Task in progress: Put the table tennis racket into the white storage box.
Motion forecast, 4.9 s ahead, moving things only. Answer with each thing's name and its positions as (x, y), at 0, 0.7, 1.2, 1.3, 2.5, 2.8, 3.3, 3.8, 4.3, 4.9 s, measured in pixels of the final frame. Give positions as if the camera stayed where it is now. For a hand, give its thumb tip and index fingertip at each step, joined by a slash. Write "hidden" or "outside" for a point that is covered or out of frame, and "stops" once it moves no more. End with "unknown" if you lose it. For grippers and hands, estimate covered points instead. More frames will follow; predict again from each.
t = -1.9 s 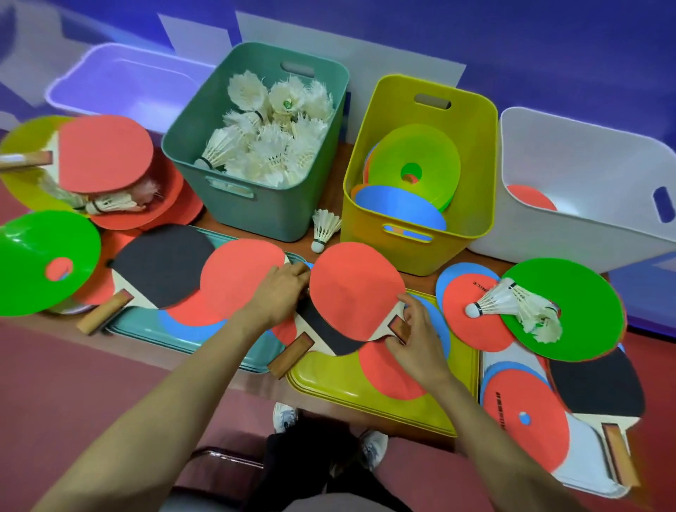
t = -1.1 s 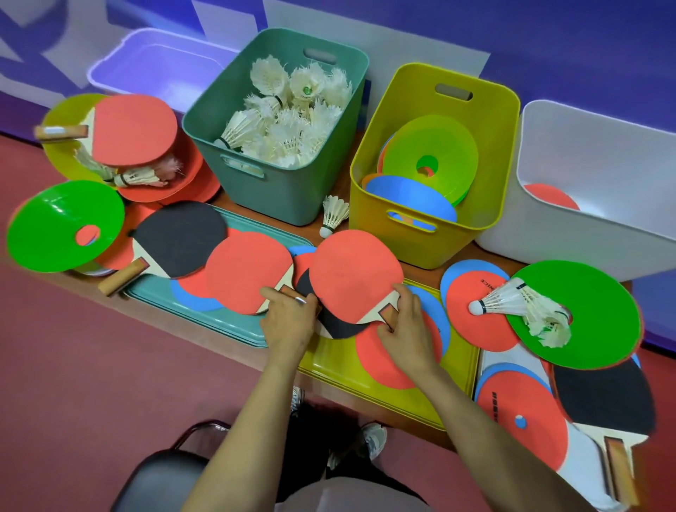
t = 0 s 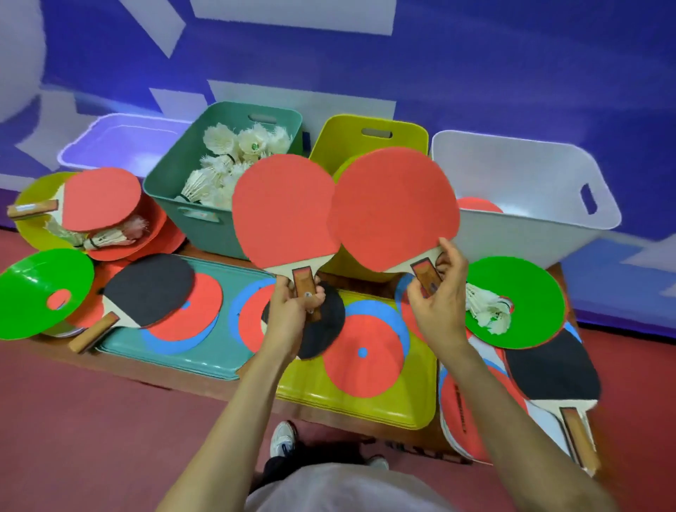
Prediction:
red table tennis racket: (287, 220) (434, 139) (475, 149) (484, 154) (486, 206) stops
red table tennis racket: (396, 215) (521, 159) (513, 192) (513, 196) (502, 235) (512, 233) hidden hidden hidden hidden
white shuttlecock: (449, 302) (449, 302) (449, 302) (449, 302) (449, 302) (449, 302) (449, 302) (460, 304) (446, 268) (302, 171)
white shuttlecock: (481, 301) (481, 301) (481, 301) (481, 301) (481, 301) (481, 301) (481, 301) (475, 293) (481, 266) (350, 170)
left hand: (322, 299)/(303, 288) (421, 175)/(412, 150) (444, 174)/(445, 152) (453, 176)/(457, 155) (463, 212)/(456, 216) (467, 203)/(463, 199) (495, 257)/(505, 246) (451, 303)/(458, 291) (445, 276)/(437, 271) (306, 191)/(296, 181)
right hand: (419, 282)/(443, 236) (532, 198)/(546, 185) (536, 213)/(536, 193) (532, 216)/(537, 197) (529, 239)/(539, 229) (526, 217)/(525, 207) (549, 235)/(556, 215) (479, 305)/(489, 279) (478, 282)/(497, 255) (344, 190)/(362, 168)

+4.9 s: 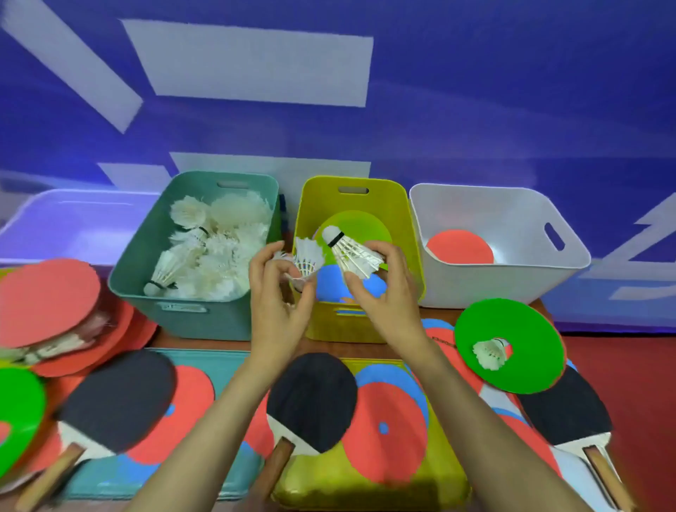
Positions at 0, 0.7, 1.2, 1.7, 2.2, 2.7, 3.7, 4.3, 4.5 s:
white shuttlecock: (302, 261) (165, 259) (185, 277) hidden hidden hidden hidden hidden hidden
white shuttlecock: (352, 252) (239, 246) (217, 279) (213, 276) hidden hidden hidden hidden hidden
white shuttlecock: (279, 325) (279, 325) (279, 325) (279, 325) (279, 325) (286, 334) (460, 348) (433, 355) (377, 352)
white shuttlecock: (491, 353) (491, 353) (491, 353) (491, 353) (491, 353) (491, 353) (483, 348) (464, 349) (416, 343)
left hand: (308, 280)/(298, 273) (172, 266)/(161, 245) (181, 291)/(185, 258) (192, 267)/(192, 249) (271, 344)/(278, 316) (276, 337)/(277, 319) (464, 362)/(465, 358) (436, 356)/(435, 357) (376, 355)/(377, 350)
right hand: (348, 274)/(363, 248) (222, 247)/(242, 228) (202, 295)/(213, 269) (204, 279)/(213, 252) (288, 337)/(285, 320) (301, 352)/(305, 327) (500, 359)/(501, 334) (486, 351)/(467, 330) (429, 344)/(425, 330)

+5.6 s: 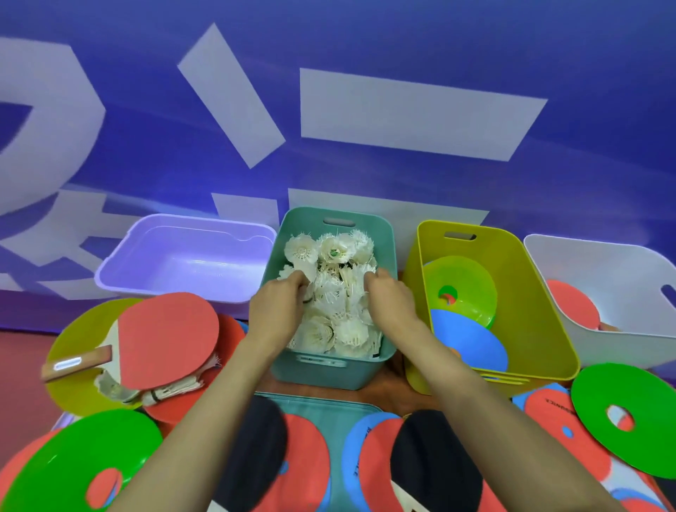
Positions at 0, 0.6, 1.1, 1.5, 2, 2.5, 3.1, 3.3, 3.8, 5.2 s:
white shuttlecock: (303, 280) (303, 295) hidden hidden hidden hidden hidden hidden hidden hidden
green saucer cone: (627, 417) (627, 417) (627, 417) (627, 417) (629, 414) (613, 409) (628, 400) (589, 346) (505, 245) (464, 299)
red saucer cone: hidden hidden hidden hidden hidden outside outside outside (490, 333) (473, 350)
left hand: (300, 283)/(303, 283) (298, 311)/(308, 313) (402, 340)/(401, 322) (521, 455)/(513, 430) (624, 479)/(603, 445) (613, 449)/(592, 425) (647, 423)/(649, 416) (619, 384)/(598, 378) (450, 320)/(437, 295) (628, 503)/(603, 461)
right hand: (381, 292)/(372, 282) (383, 290)/(370, 281) (442, 339)/(437, 311) (574, 446)/(558, 417) outside outside outside outside (576, 262)/(568, 250) outside

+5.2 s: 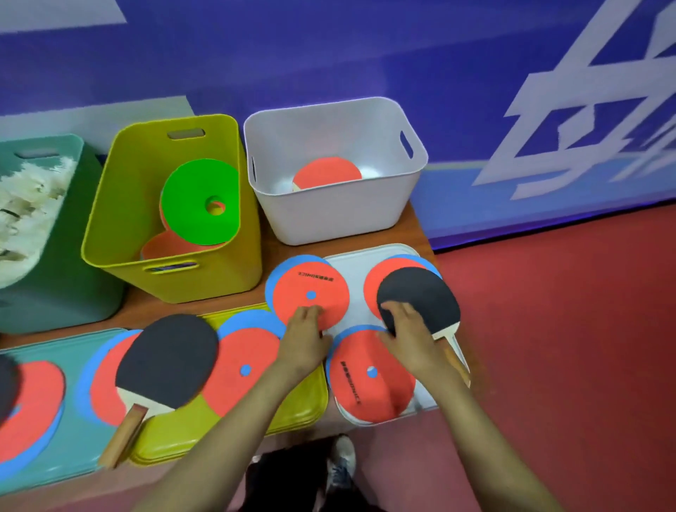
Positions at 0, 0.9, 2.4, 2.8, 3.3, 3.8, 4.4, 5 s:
flat red marker disc: (372, 374) (374, 374) (231, 321) (11, 330) outside outside outside outside
flat blue marker disc: (354, 330) (369, 329) (210, 295) outside outside outside outside outside
left hand: (327, 338)/(320, 311) (356, 357)/(348, 335) (194, 327)/(189, 324) outside outside outside outside outside
right hand: (381, 332)/(384, 306) (418, 342)/(423, 311) (268, 300)/(266, 285) (58, 297)/(61, 277) outside outside outside outside

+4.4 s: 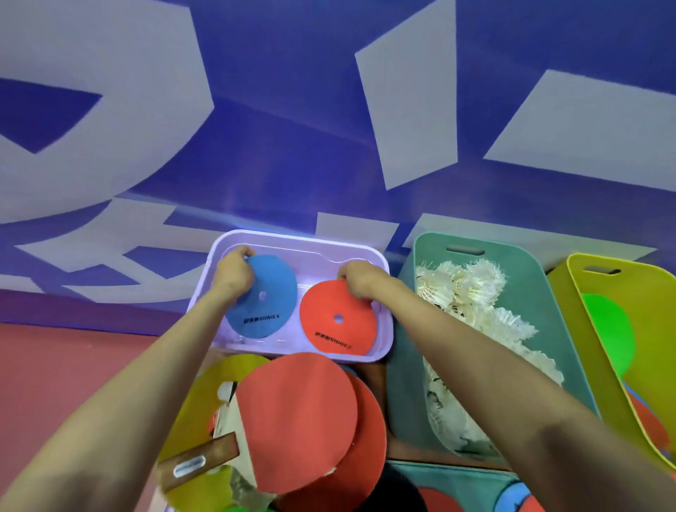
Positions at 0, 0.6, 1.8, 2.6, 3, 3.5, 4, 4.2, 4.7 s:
red table tennis racket: (287, 424) (287, 424) (306, 427) (314, 426) (311, 456) (319, 494) (331, 493) (348, 497) outside
black table tennis racket: (399, 491) (399, 491) (399, 491) (399, 491) (399, 491) outside outside outside outside
left hand: (240, 269)/(253, 259) (269, 297)/(270, 275) (285, 412)/(272, 387) (271, 431)/(264, 398) outside/(242, 473) outside outside outside outside
right hand: (356, 281)/(344, 282) (345, 291)/(335, 278) (348, 419)/(355, 371) (362, 415)/(374, 365) outside/(381, 491) outside/(413, 465) (418, 506)/(412, 472) (455, 495)/(441, 462) outside/(501, 503)

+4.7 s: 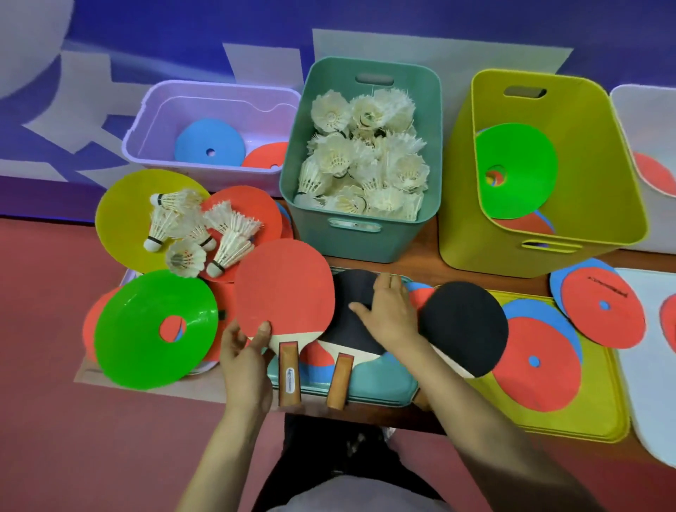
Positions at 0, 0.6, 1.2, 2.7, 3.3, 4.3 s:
red table tennis racket: (284, 299) (280, 303) (310, 280) (661, 107) outside (661, 174)
black table tennis racket: (354, 317) (360, 317) (407, 320) outside (675, 189) outside
left hand: (266, 325)/(249, 311) (254, 324)/(245, 310) (268, 309)/(255, 283) (661, 123)/(617, 112) outside/(659, 124) (660, 192)/(631, 155)
right hand: (352, 303)/(376, 284) (337, 369)/(354, 338) (437, 360)/(435, 332) outside outside outside

